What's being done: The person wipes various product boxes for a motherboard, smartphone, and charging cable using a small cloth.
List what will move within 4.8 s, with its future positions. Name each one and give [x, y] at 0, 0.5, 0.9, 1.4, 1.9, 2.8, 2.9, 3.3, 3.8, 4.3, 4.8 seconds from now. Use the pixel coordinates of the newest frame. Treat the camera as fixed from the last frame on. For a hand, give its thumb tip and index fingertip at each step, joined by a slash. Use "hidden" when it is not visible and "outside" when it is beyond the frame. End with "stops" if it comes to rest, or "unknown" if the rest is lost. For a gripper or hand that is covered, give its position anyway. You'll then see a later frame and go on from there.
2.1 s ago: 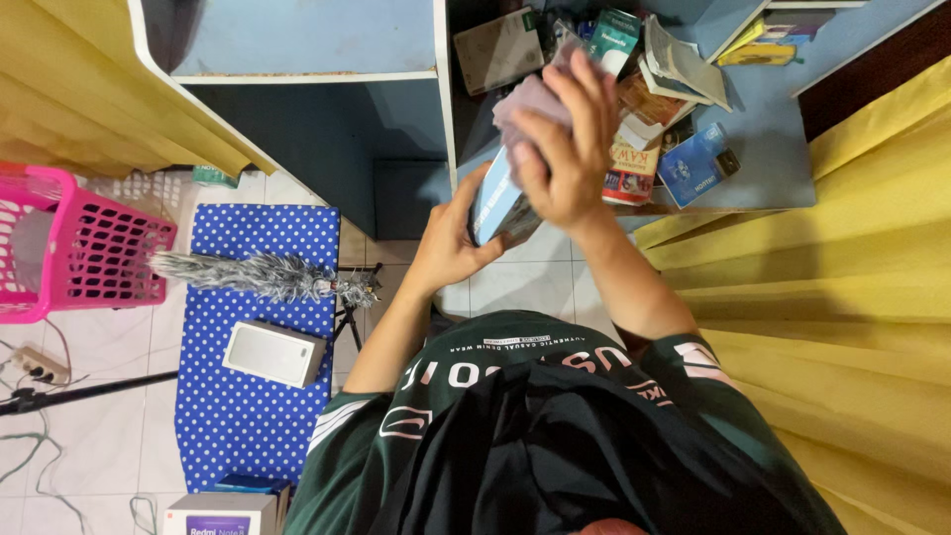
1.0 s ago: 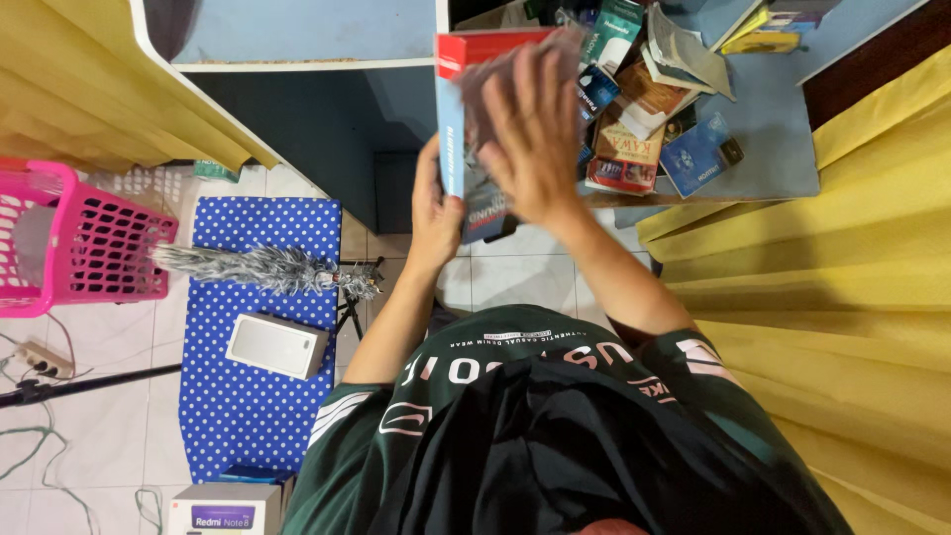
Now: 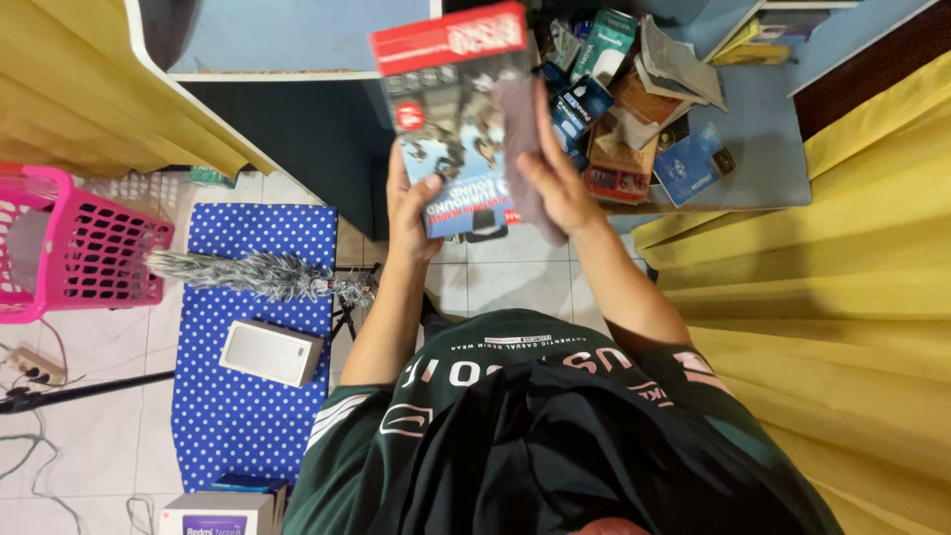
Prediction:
red and blue BT520 headset box: [458, 122] [501, 136] [477, 141] [494, 157] [479, 156] [433, 114] [434, 120] [514, 155] [491, 155] [509, 105] [489, 98]
small mauve-grey cloth: [525, 149] [546, 175] [482, 180] [474, 179] [476, 166] [440, 189] [468, 169] [559, 52] [579, 99] [617, 103] [597, 152]
left hand: [435, 181]/[424, 128] [465, 167]/[456, 123] [404, 179]/[476, 155] [460, 240]/[478, 168] [443, 236]/[468, 165] [413, 185]/[434, 127] [447, 195]/[448, 136] [476, 246]/[509, 162] [468, 184]/[538, 166] [497, 187]/[424, 110] [495, 153]/[447, 122]
right hand: [519, 155]/[535, 85] [557, 151]/[593, 73] [482, 224]/[481, 156] [467, 207]/[453, 137] [466, 182]/[474, 111] [446, 221]/[445, 149] [465, 197]/[466, 123] [612, 78]/[546, 75] [581, 105]/[580, 69] [619, 103]/[620, 84] [591, 154]/[562, 124]

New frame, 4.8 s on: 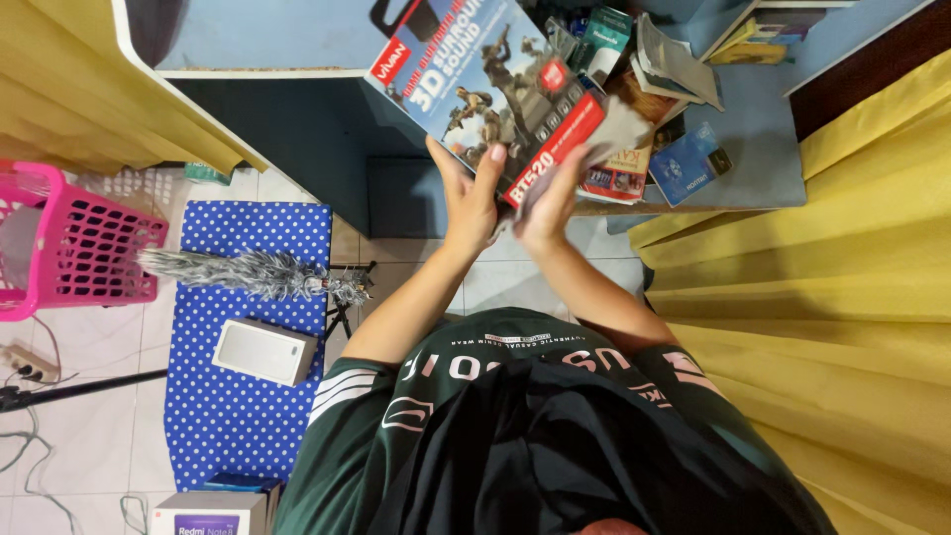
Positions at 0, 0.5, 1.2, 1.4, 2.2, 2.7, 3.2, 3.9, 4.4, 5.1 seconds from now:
red and blue BT520 headset box: [487, 92] [492, 107] [514, 147] [517, 144] [517, 156] [513, 172] [499, 112] [464, 90] [466, 94] [525, 164]
small mauve-grey cloth: [594, 149] [552, 134] [510, 98] [495, 114] [563, 123] [579, 144] [512, 154] [475, 151] [477, 166] [567, 83]
left hand: [493, 147]/[445, 116] [486, 164]/[454, 114] [428, 170]/[465, 134] [431, 181]/[466, 132] [487, 197]/[472, 154] [471, 197]/[473, 163] [448, 138]/[457, 124] [417, 120]/[437, 107] [417, 132]/[478, 109] [481, 177]/[488, 137]
right hand: [589, 150]/[560, 120] [506, 183]/[555, 112] [497, 144]/[490, 90] [481, 151]/[484, 91] [553, 130]/[566, 91] [580, 137]/[566, 94] [461, 207]/[465, 146] [450, 209]/[445, 167] [472, 223]/[470, 174] [597, 74]/[595, 14]

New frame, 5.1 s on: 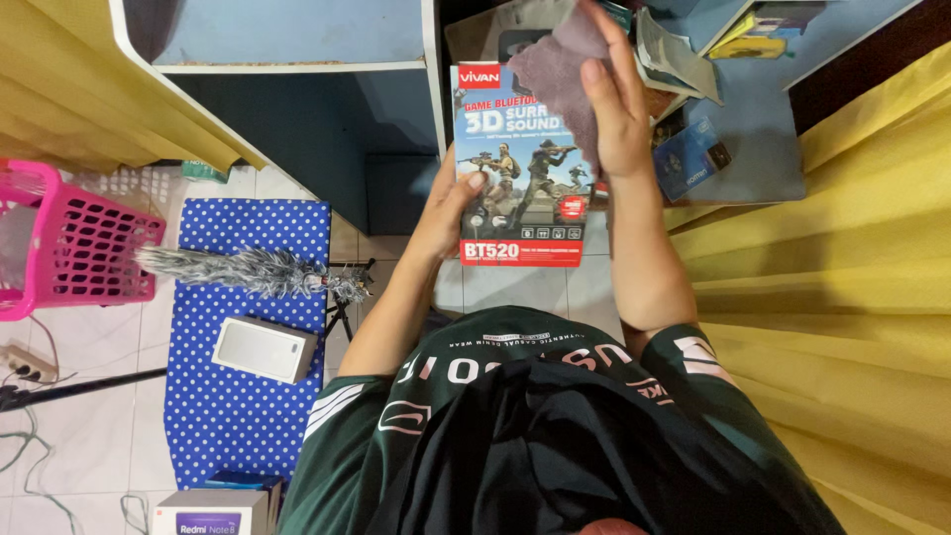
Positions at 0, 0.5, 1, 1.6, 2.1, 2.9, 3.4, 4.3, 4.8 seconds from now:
red and blue BT520 headset box: [522, 163] [478, 127] [512, 131] [513, 133] [444, 99] [515, 140] [519, 146] [530, 198] [536, 186]
small mauve-grey cloth: [562, 82] [516, 131] [537, 82] [632, 85] [551, 146] [581, 94] [596, 120] [619, 178] [528, 73]
left hand: [477, 178]/[484, 138] [448, 150]/[450, 132] [518, 191]/[474, 119] [482, 168]/[399, 93] [431, 132]/[423, 108] [506, 179]/[454, 126] [501, 190]/[453, 138] [485, 222]/[486, 152] [495, 218]/[491, 153]
right hand: [592, 72]/[589, 12] [518, 153]/[556, 88] [516, 150]/[550, 72] [563, 163]/[568, 98] [518, 191]/[514, 152] [528, 144]/[558, 77] [586, 157]/[593, 95] [624, 138]/[531, 117] [568, 42]/[575, 101]

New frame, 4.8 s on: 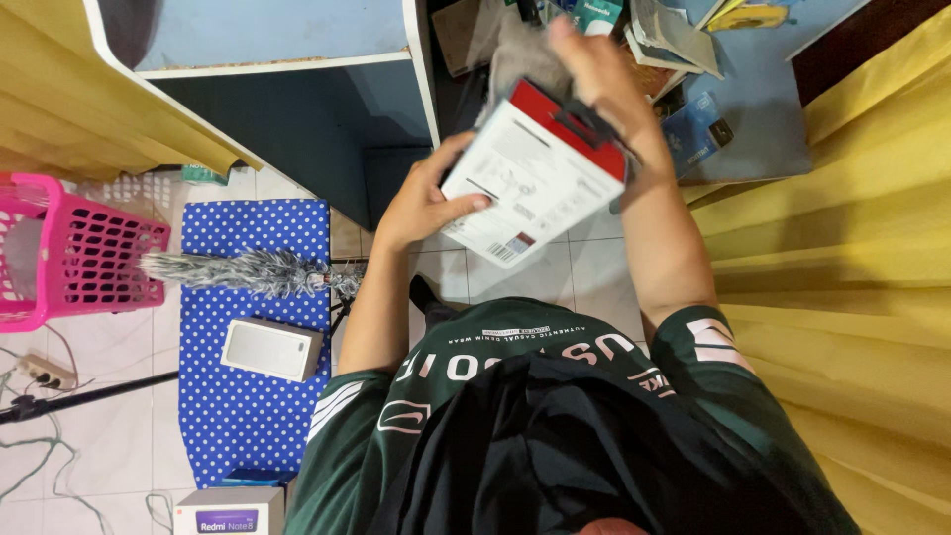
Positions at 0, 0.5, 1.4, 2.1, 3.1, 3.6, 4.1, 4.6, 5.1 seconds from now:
red and blue BT520 headset box: [532, 175] [483, 104] [484, 108] [449, 98] [465, 112] [454, 118] [435, 133] [322, 88] [295, 26]
small mauve-grey cloth: [520, 59] [498, 74] [490, 88] [511, 126] [495, 150] [475, 149] [483, 122] [388, 152] [406, 118]
left hand: [491, 209]/[485, 143] [448, 130]/[443, 106] [431, 150]/[435, 120] [429, 131]/[420, 114] [379, 168]/[455, 142] [433, 217]/[446, 133] [435, 231]/[425, 143] [351, 185]/[347, 136] [262, 103]/[276, 47]
right hand: [560, 25]/[570, 86] [472, 150]/[484, 67] [475, 96]/[490, 24] [513, 104]/[540, 32] [476, 176]/[483, 106] [458, 159]/[467, 77] [471, 100]/[481, 36] [400, 170]/[390, 127] [408, 98]/[398, 48]

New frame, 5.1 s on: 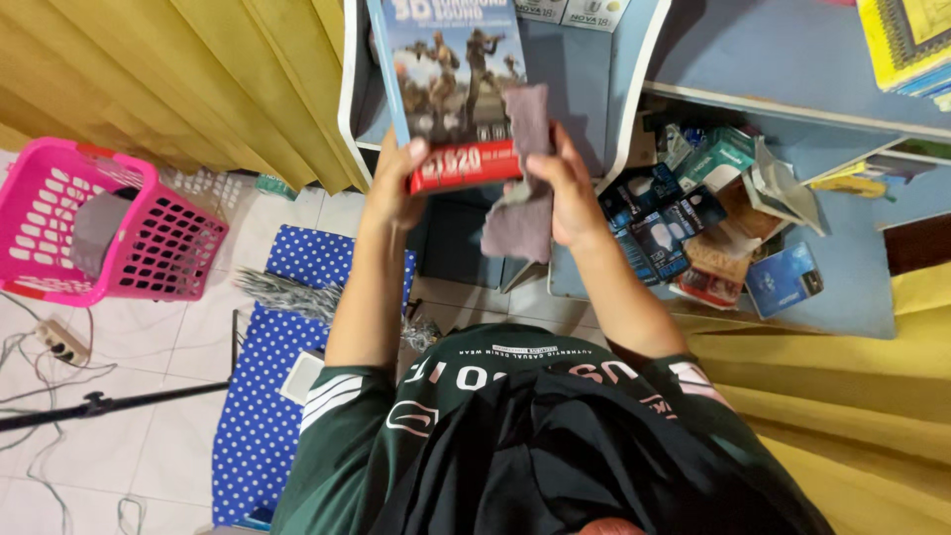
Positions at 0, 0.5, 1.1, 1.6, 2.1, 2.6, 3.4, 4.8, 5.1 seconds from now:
red and blue BT520 headset box: [453, 86] [456, 33] [463, 38] [466, 35] [468, 35] [468, 41] [450, 49] stops
small mauve-grey cloth: [523, 178] [509, 112] [554, 98] [544, 106] [540, 108] [536, 124] [512, 141] [510, 133] [511, 132]
white product box with barcode label: hidden hidden hidden hidden hidden [476, 94] [457, 108] stops
left hand: [412, 144]/[427, 97] [460, 120]/[427, 58] [455, 117]/[428, 49] [459, 121]/[436, 79] [475, 121]/[438, 68] [471, 126]/[446, 72] [442, 136]/[431, 94] [466, 139]/[425, 87] [465, 140]/[426, 87]
right hand: [534, 164]/[529, 118] [515, 71]/[519, 46] [553, 51]/[572, 57] [540, 55]/[548, 73] [536, 62]/[541, 61] [530, 69]/[529, 63] [491, 96]/[518, 37] [491, 104]/[525, 53] [493, 101]/[525, 56]

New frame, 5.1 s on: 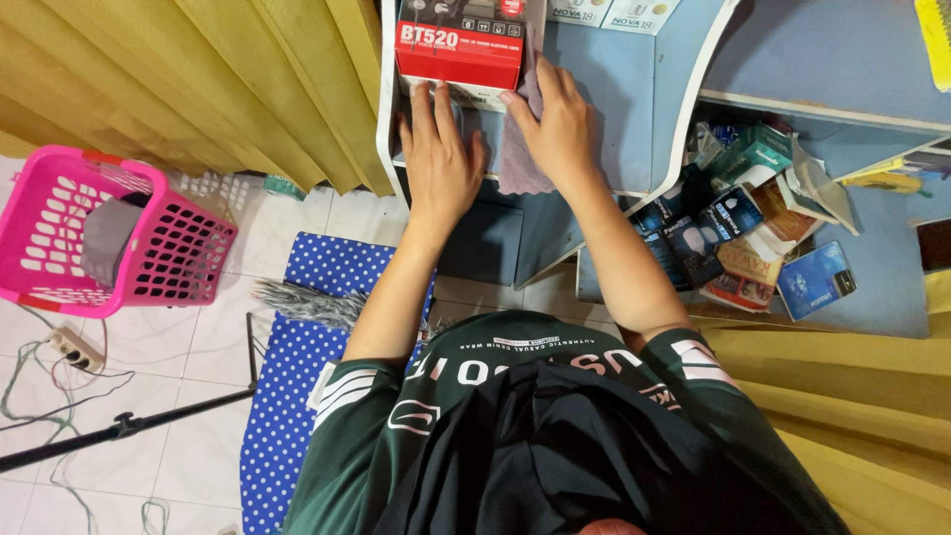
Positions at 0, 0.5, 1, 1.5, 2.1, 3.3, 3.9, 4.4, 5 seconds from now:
small mauve-grey cloth: [523, 126] [528, 129] [526, 130] [549, 109] [542, 107] [532, 109] [535, 115] [544, 162] [450, 270]
left hand: [477, 135]/[437, 83] [477, 133]/[438, 79] [474, 132]/[437, 76] [475, 133]/[440, 81] [472, 135]/[430, 84] [474, 132]/[424, 79] [475, 129]/[429, 79] [487, 189]/[452, 140] [441, 290]/[430, 280]
right hand: [504, 95]/[536, 49] [504, 108]/[545, 33] [517, 104]/[527, 56] [545, 74]/[538, 64] [532, 73]/[542, 37] [512, 91]/[526, 52] [523, 105]/[530, 75] [538, 141]/[536, 142] [458, 275]/[454, 263]

